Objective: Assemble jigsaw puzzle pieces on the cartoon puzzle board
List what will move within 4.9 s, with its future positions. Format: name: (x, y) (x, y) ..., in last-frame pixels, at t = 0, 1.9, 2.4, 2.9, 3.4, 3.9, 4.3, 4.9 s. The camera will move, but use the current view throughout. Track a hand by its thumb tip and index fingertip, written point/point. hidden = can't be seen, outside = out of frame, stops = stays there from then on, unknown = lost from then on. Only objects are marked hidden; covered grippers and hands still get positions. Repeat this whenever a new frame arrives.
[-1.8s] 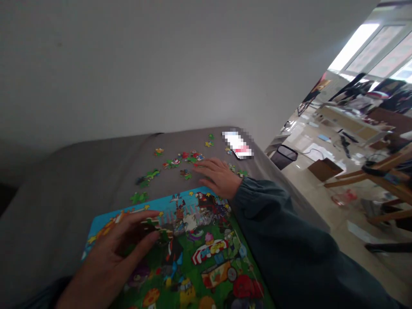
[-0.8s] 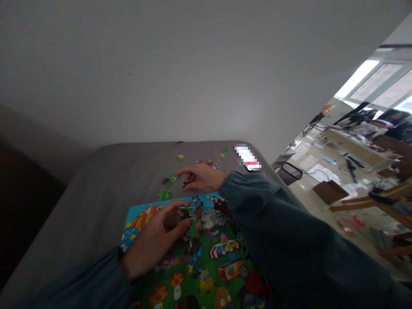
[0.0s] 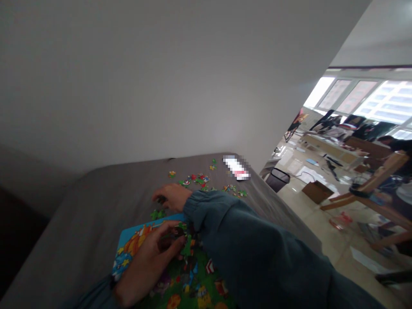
stack of green and brown puzzle pieces: (183, 233) (169, 221) (179, 227) (185, 229) (187, 228) (185, 231) (189, 230) (186, 225)
green and dark gray puzzle piece: (160, 200) (190, 233) (190, 230) hidden hidden hidden hidden hidden
left hand: (189, 235)/(186, 231) (176, 221)/(163, 217) (181, 231)/(170, 220) (190, 234)/(179, 224) (188, 234)/(178, 226) (187, 232)/(174, 229) (190, 241)/(186, 227) (185, 230)/(181, 232)
right hand: (163, 206)/(153, 203) (190, 242)/(187, 230) (190, 237)/(191, 229) (193, 228)/(196, 223) (193, 232)/(189, 218) (192, 239)/(196, 233) (192, 233)/(192, 230) (194, 229)/(186, 222)

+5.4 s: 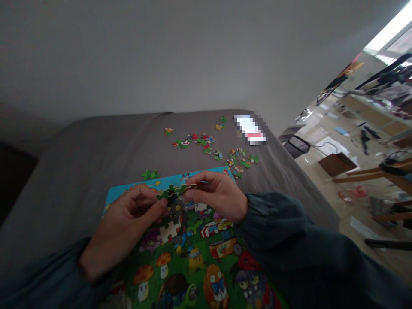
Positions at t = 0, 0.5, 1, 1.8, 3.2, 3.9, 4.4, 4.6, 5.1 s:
stack of green and brown puzzle pieces: (171, 193) (171, 194) (172, 191) (178, 191) (179, 190) (178, 191) (178, 191) (176, 193) (175, 193)
left hand: (170, 200)/(158, 207) (170, 200)/(162, 207) (172, 197)/(160, 196) (176, 199)/(173, 198) (181, 208)/(169, 188) (180, 206)/(169, 191) (182, 207)/(170, 189) (179, 201)/(168, 191) (178, 198)/(168, 190)
right hand: (182, 198)/(185, 188) (181, 197)/(182, 187) (180, 197)/(184, 187) (179, 200)/(186, 188) (179, 194)/(186, 188) (179, 196)/(185, 188) (178, 197)/(186, 189) (177, 201)/(184, 193) (174, 204)/(181, 193)

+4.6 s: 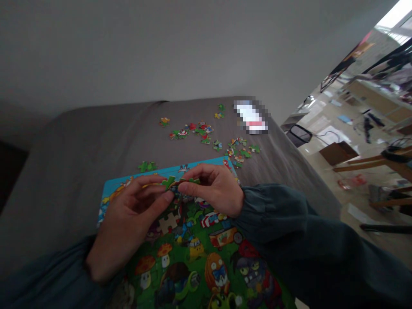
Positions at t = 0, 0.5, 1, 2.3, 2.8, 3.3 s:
stack of green and brown puzzle pieces: (173, 185) (172, 184) (169, 182) (172, 191) (154, 178) (136, 166)
left hand: (176, 193)/(165, 183) (175, 189)/(165, 182) (167, 190)/(160, 178) (170, 200)/(167, 187) unknown
right hand: (173, 192)/(181, 184) (171, 196)/(178, 184) (176, 190)/(176, 177) (180, 197)/(172, 182) (171, 236)/(165, 216) (179, 207)/(175, 218)

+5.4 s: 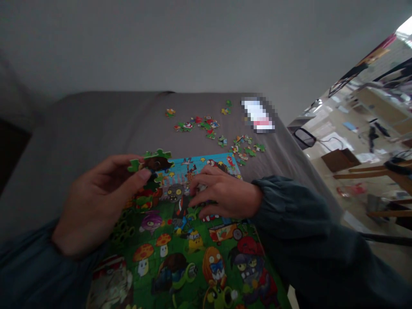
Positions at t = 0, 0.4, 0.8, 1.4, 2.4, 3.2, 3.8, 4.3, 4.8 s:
stack of green and brown puzzle pieces: hidden (156, 166) (155, 165) (154, 165) (169, 176) (173, 185) (163, 179) (155, 176) (165, 181)
multicolored cartoon puzzle piece: (183, 207) (182, 205) (181, 209) (184, 215) (180, 192) hidden hidden hidden hidden
right hand: (197, 218)/(189, 209) (194, 204)/(187, 205) (197, 228)/(182, 216) (190, 223)/(186, 221) (180, 208)/(176, 179) (179, 196)/(190, 199) (204, 191)/(200, 181) (222, 216)/(218, 198) (192, 209)/(188, 185)

